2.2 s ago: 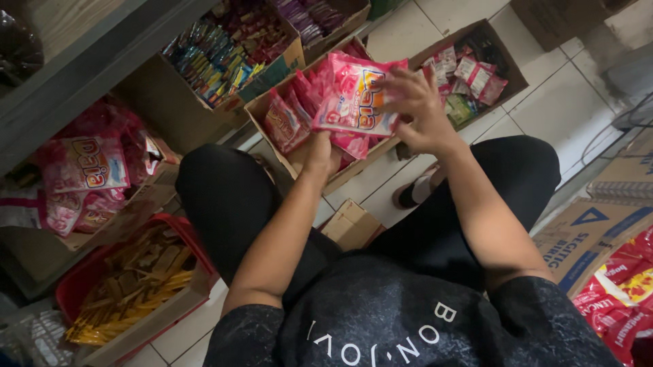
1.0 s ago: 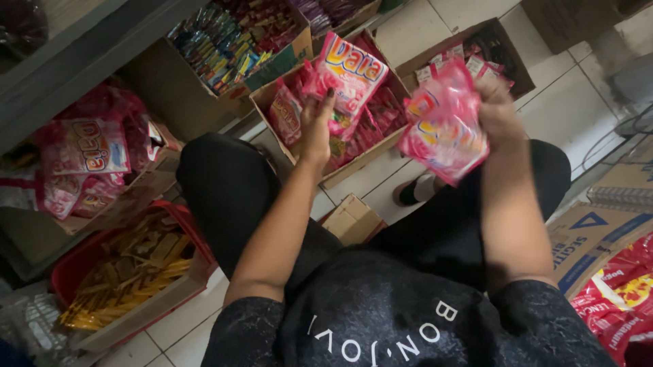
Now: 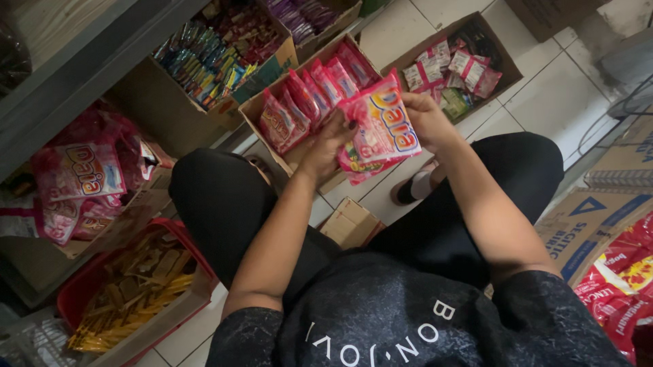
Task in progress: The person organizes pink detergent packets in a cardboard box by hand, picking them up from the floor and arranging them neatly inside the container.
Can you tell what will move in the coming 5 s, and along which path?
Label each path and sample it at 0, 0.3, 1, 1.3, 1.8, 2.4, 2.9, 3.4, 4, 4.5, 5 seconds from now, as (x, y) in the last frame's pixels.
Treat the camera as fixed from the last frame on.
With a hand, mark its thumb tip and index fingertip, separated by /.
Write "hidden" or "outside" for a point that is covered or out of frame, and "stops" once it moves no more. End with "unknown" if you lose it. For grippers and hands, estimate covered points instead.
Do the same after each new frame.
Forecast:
bunch of pink Daia detergent packets: (382, 122) (381, 126) (384, 130) (388, 121) (392, 153) (386, 134) (373, 129) (430, 90) (417, 107) (413, 112) (395, 114)
small pink packet with yellow-green label: (361, 166) (357, 165) (354, 166) (335, 160) (356, 168) (352, 160) (345, 157) (324, 124) (318, 144) stops
left hand: (355, 129)/(352, 107) (359, 131)/(356, 122) (359, 133)/(354, 128) (344, 122)/(343, 115) (380, 159)/(373, 130) (358, 132)/(358, 130) (348, 130)/(348, 124) (317, 114)/(313, 108) (313, 140)/(303, 132) (318, 138)/(315, 129) (328, 142)/(325, 136)
right hand: (393, 110)/(384, 103) (401, 115)/(384, 104) (406, 107)/(399, 100) (430, 95)/(433, 92) (396, 138)/(395, 137) (402, 131)/(388, 120) (382, 131)/(381, 130) (447, 77)/(445, 79) (432, 88)/(432, 94) (430, 97)/(430, 101) (414, 100)/(415, 103)

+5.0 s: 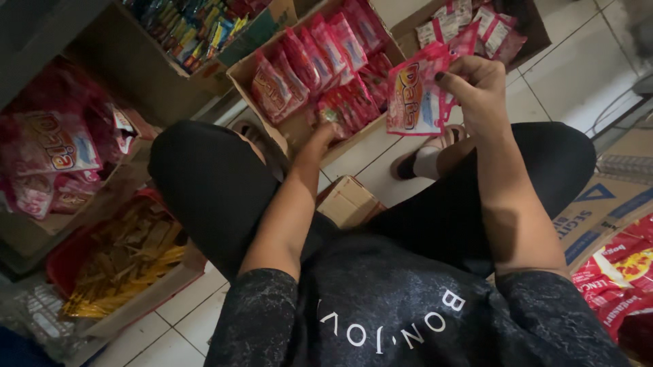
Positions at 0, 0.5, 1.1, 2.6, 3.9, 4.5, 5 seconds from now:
bunch of pink Daia detergent packets: (418, 92) (412, 102) (401, 165) (348, 96) (348, 87) (355, 77) (337, 55)
left hand: (338, 118)/(335, 112) (345, 112)/(334, 109) (389, 140)/(385, 104) (320, 87)/(329, 79) (296, 72)/(320, 56) (342, 78)/(339, 81) (327, 76)/(325, 60)
right hand: (440, 78)/(441, 82) (435, 89)/(430, 90) (408, 148)/(415, 145) (363, 138)/(367, 92) (380, 116)/(371, 84) (371, 113)/(369, 88) (352, 102)/(351, 75)

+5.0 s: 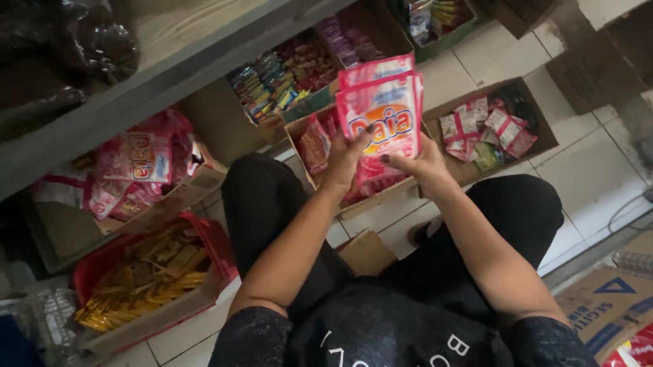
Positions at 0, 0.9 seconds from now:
left hand: (368, 133)/(368, 119) (381, 149)/(376, 133)

